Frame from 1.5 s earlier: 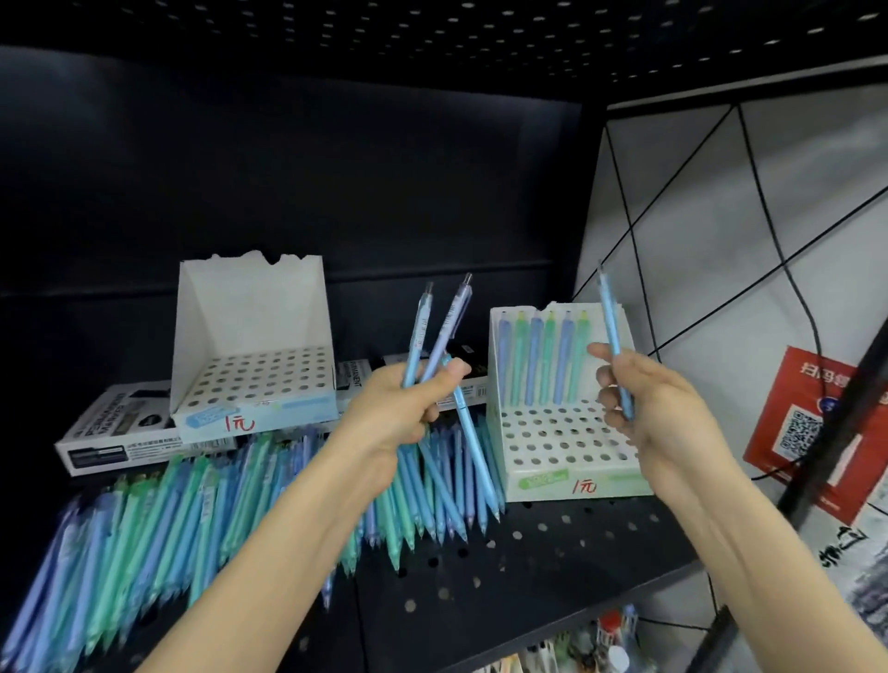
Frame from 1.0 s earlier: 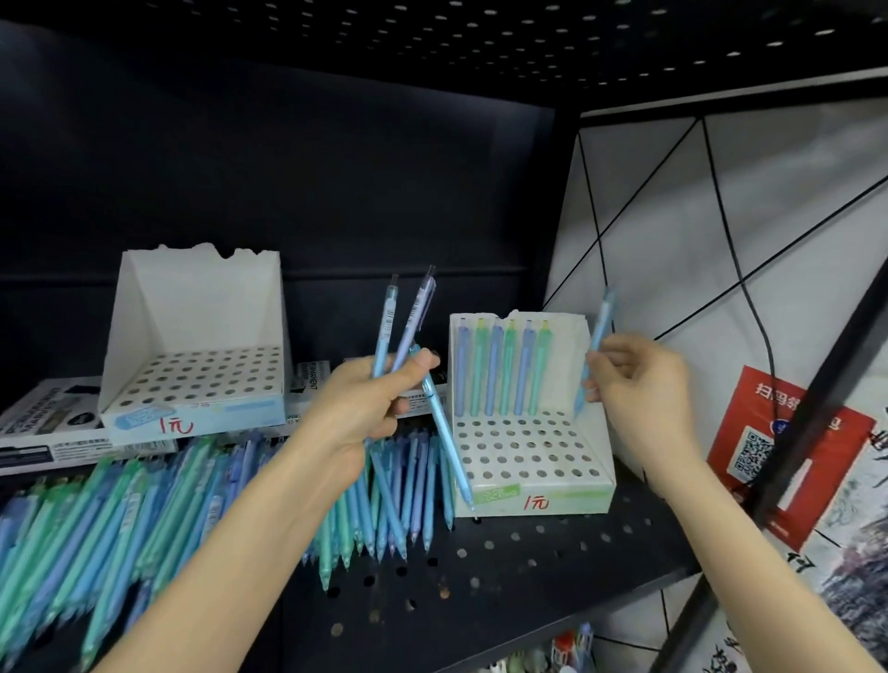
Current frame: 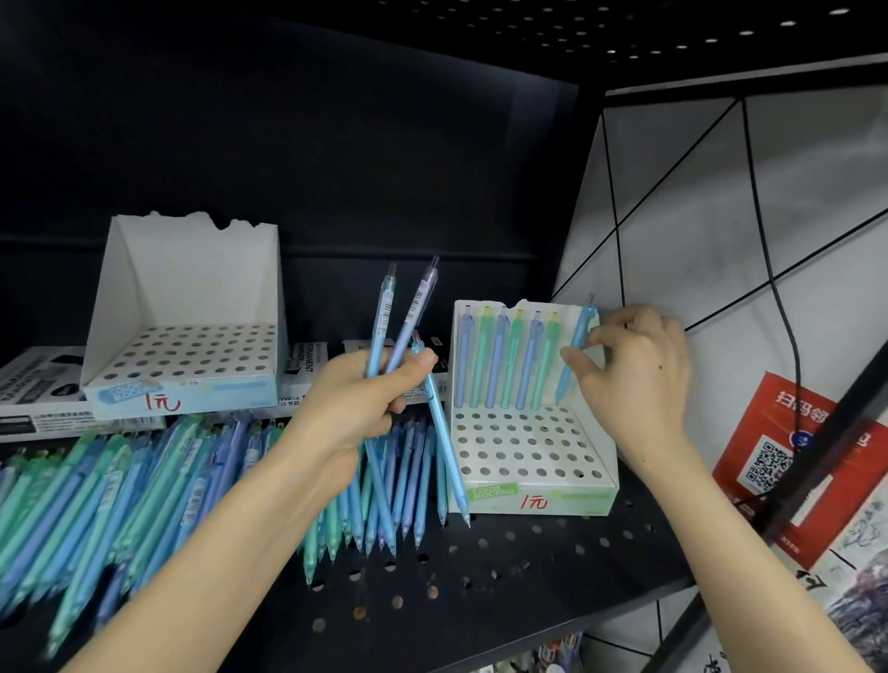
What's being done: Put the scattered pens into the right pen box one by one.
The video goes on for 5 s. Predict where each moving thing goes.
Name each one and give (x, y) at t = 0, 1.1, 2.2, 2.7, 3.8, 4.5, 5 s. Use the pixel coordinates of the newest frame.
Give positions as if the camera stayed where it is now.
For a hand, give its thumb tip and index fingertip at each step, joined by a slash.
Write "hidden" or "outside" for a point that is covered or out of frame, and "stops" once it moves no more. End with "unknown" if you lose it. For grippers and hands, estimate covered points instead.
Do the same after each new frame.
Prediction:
light blue pen: (574, 352) (558, 361) hidden (563, 362) stops
light blue pen: (443, 433) (444, 446) (535, 395) (583, 359) (574, 368) (577, 364) (580, 362)
purple pen: (409, 327) (417, 336) (437, 331) (451, 345) (472, 350) (503, 352) (469, 366)
light blue pen: (379, 333) (387, 342) (407, 336) (406, 340) (421, 348) (387, 341) (402, 341)
left hand: (432, 352)/(429, 359) (443, 361)/(438, 369) (454, 350)/(463, 368) (433, 364)/(458, 361) (451, 373)/(477, 365) (411, 337)/(425, 357) (393, 352)/(412, 357)
right hand: (571, 346)/(587, 340) (571, 334)/(567, 332) (537, 360)/(538, 362) (589, 338)/(593, 338) (581, 320)/(585, 299) (513, 309)/(525, 312) (458, 337)/(476, 350)

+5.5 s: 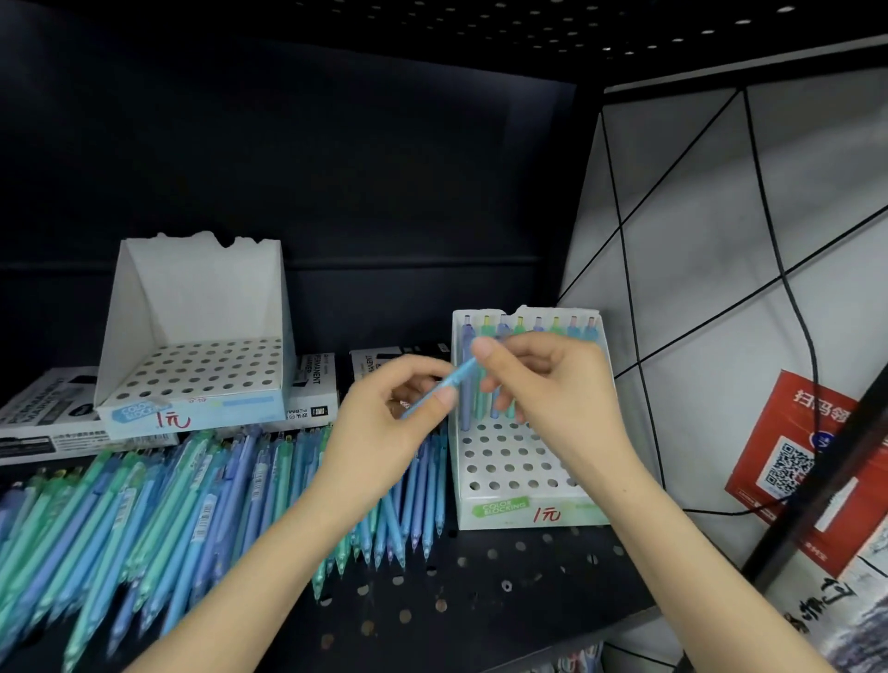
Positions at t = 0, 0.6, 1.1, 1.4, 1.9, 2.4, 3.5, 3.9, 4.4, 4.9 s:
light blue pen: (444, 384) (501, 377) (489, 378) stops
light blue pen: hidden hidden hidden hidden hidden hidden (493, 422) (544, 355) (507, 377) (507, 376)
light blue pen: hidden hidden hidden hidden hidden (374, 497) (443, 421) (430, 397) (433, 402) (501, 378)
green pen: hidden hidden hidden hidden hidden hidden (398, 399) (384, 380) (386, 379) (401, 381)
left hand: (455, 389)/(465, 371) (469, 432)/(453, 356) (479, 437)/(463, 356) (359, 422)/(356, 384) (233, 484)/(193, 430) (227, 478)/(196, 460) (448, 377)/(446, 392) (436, 361)/(428, 361) (442, 367)/(434, 367) (457, 374)/(451, 362)
right hand: (477, 336)/(477, 364) (513, 326)/(510, 308) (484, 354)/(495, 346) (417, 399)/(421, 389) (309, 461)/(366, 422) (336, 461)/(358, 436) (479, 387)/(494, 369) (548, 352)/(539, 343) (510, 376)/(514, 389) (489, 386)/(491, 387)

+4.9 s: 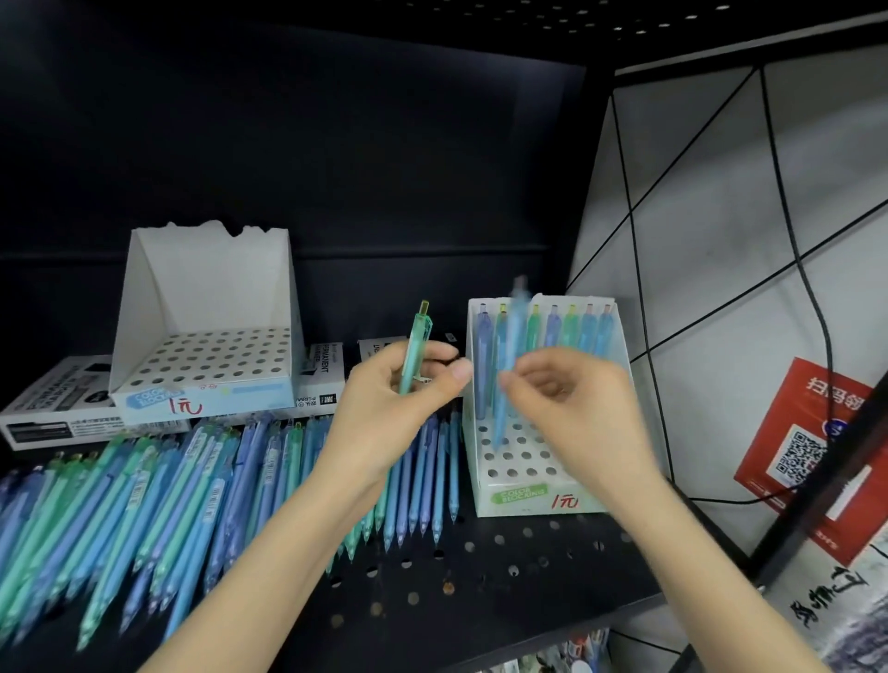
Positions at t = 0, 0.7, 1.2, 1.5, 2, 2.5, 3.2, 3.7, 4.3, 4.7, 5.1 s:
light blue pen: (509, 365) (532, 363) stops
green pen: (409, 368) (438, 371) (542, 367) (588, 359) (556, 365) stops
light blue pen: hidden hidden hidden hidden hidden hidden hidden hidden (411, 439) (517, 404) (606, 342)
green pen: hidden hidden hidden hidden hidden hidden (365, 493) (371, 483) (411, 479) (456, 423) (443, 371)
green pen: hidden hidden hidden hidden hidden hidden hidden (96, 554) (325, 466) (381, 415) (365, 386)
light blue pen: hidden hidden hidden hidden hidden hidden hidden (122, 471) (323, 400) (372, 369) (345, 343)
left hand: (466, 361)/(460, 349) (446, 369)/(452, 362) (499, 397)/(510, 364) (493, 425)/(474, 341) (491, 430)/(471, 343) (230, 462)/(220, 427) (226, 480)/(164, 428) (157, 427)/(168, 447) (402, 384)/(380, 406) (443, 352)/(433, 376) (420, 317)/(411, 335)
right hand: (497, 373)/(499, 374) (528, 376)/(529, 385) (574, 336)/(564, 336) (613, 309)/(609, 305) (553, 342)/(558, 344) (331, 447)/(355, 407) (311, 450)/(354, 404) (328, 433)/(359, 399) (352, 420)/(374, 357) (502, 366)/(513, 348) (610, 324)/(599, 318)

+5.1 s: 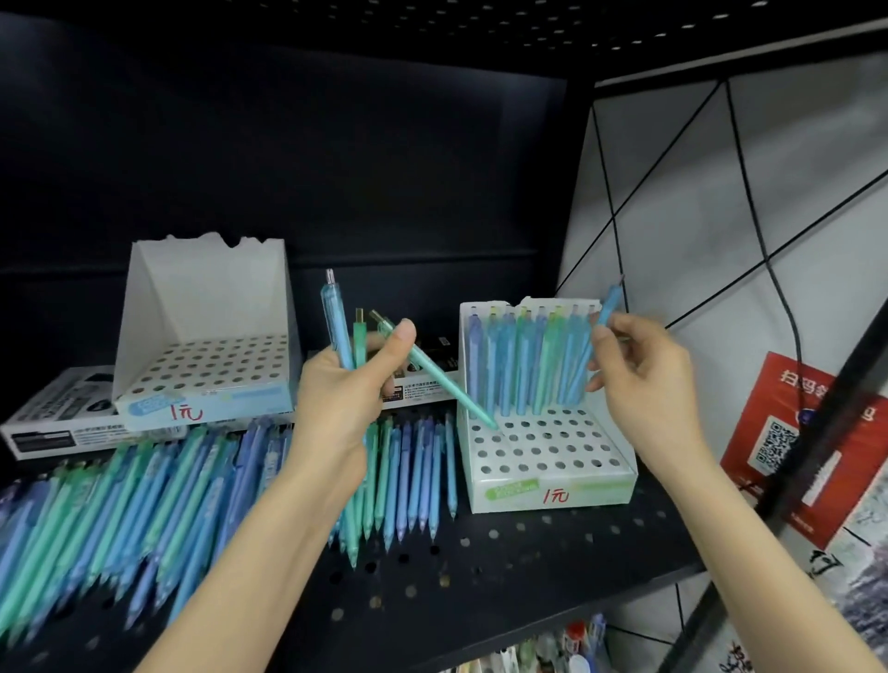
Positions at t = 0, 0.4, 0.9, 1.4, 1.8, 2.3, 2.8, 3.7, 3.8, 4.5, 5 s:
light blue pen: (592, 341) (563, 363) (561, 363) (560, 363) (559, 364) (559, 364) (559, 364) (559, 364) (559, 364) (559, 364) hidden
green pen: (436, 372) (434, 382) (463, 400) (568, 373) (609, 353) (579, 363) (578, 363) (577, 364) (577, 364) (577, 364) hidden
green pen: (361, 389) (359, 388) (385, 386) (403, 382) (407, 440) (417, 417) (466, 386) (615, 360) (615, 360) (594, 367) (595, 363)
light blue pen: (341, 347) (341, 347) (369, 352) (393, 359) (399, 362) (411, 358) (455, 383) (443, 372) (441, 373) (451, 383) (470, 405)
left hand: (412, 321)/(404, 339) (415, 326)/(399, 346) (452, 341)/(438, 353) (448, 334)/(459, 345) (421, 351)/(426, 361) (437, 350)/(460, 359) (489, 381)/(497, 378) (442, 356)/(463, 375) (439, 363)/(463, 383) (454, 376)/(466, 394) (494, 401)/(506, 400)
right hand: (595, 324)/(584, 319) (564, 348)/(558, 353) (445, 396)/(458, 369) (552, 357)/(567, 311) (615, 330)/(613, 329) (580, 350)/(593, 379) (479, 355)/(485, 362) (642, 306)/(635, 293) (642, 306)/(635, 292) (609, 323)/(604, 319) (498, 365)/(493, 378)

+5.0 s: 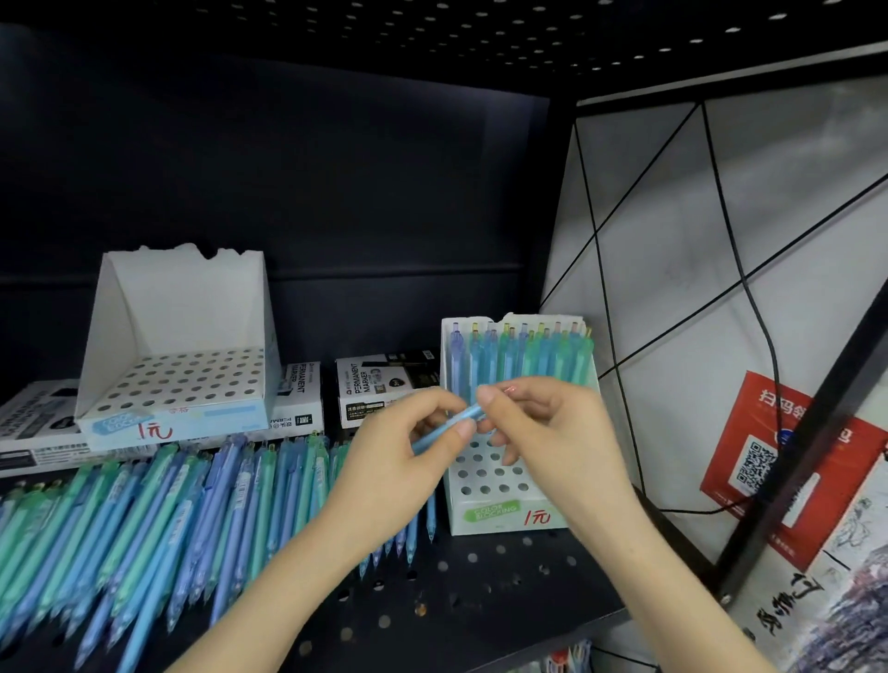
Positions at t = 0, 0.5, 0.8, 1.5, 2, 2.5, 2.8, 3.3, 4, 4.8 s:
light blue pen: (450, 423) (517, 384) (481, 388) (457, 395) stops
green pen: hidden hidden hidden hidden hidden (327, 504) (333, 519) (350, 507) (470, 372) (485, 394)
purple pen: hidden hidden hidden hidden hidden hidden hidden hidden (241, 441) (419, 384)
green pen: hidden hidden hidden hidden hidden hidden hidden (111, 509) (230, 437) (402, 382)
left hand: (472, 420)/(485, 419) (484, 488)/(445, 376) (479, 500)/(443, 377) (480, 500)/(445, 376) (318, 445)/(304, 398) (178, 499)/(125, 452) (193, 507)/(153, 469) (152, 501)/(135, 512) (241, 456)/(259, 453) (411, 404)/(420, 395)
right hand: (477, 384)/(471, 397) (552, 315)/(540, 322) (498, 320)/(494, 318) (452, 368)/(459, 340) (375, 408)/(374, 383) (272, 467)/(324, 415) (278, 476)/(315, 427) (317, 450)/(337, 455) (474, 323)/(478, 293) (489, 357)/(492, 328)

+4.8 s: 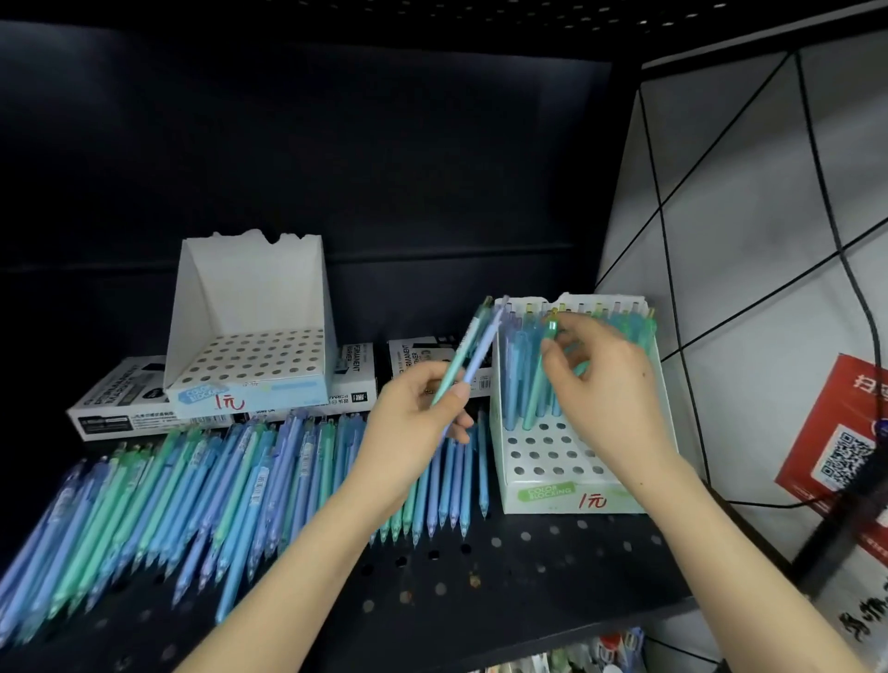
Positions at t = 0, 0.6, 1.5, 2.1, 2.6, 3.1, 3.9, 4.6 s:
purple pen: (473, 364) (502, 369) (562, 375) (546, 379) stops
green pen: (457, 361) (481, 361) (460, 355) (505, 363) (620, 347) (576, 376) (564, 376) (564, 376)
left hand: (465, 382)/(474, 374) (487, 394)/(496, 381) (438, 374)/(463, 374) (481, 390)/(503, 388) (510, 419)/(505, 361) (522, 458)/(501, 359) (322, 434)/(316, 398) (292, 467)/(241, 435)
right hand: (545, 337)/(548, 308) (513, 328)/(509, 337) (571, 336)/(568, 321) (548, 336)/(540, 334) (660, 285)/(671, 305) (579, 329)/(595, 337) (404, 437)/(410, 421) (334, 449)/(367, 408)

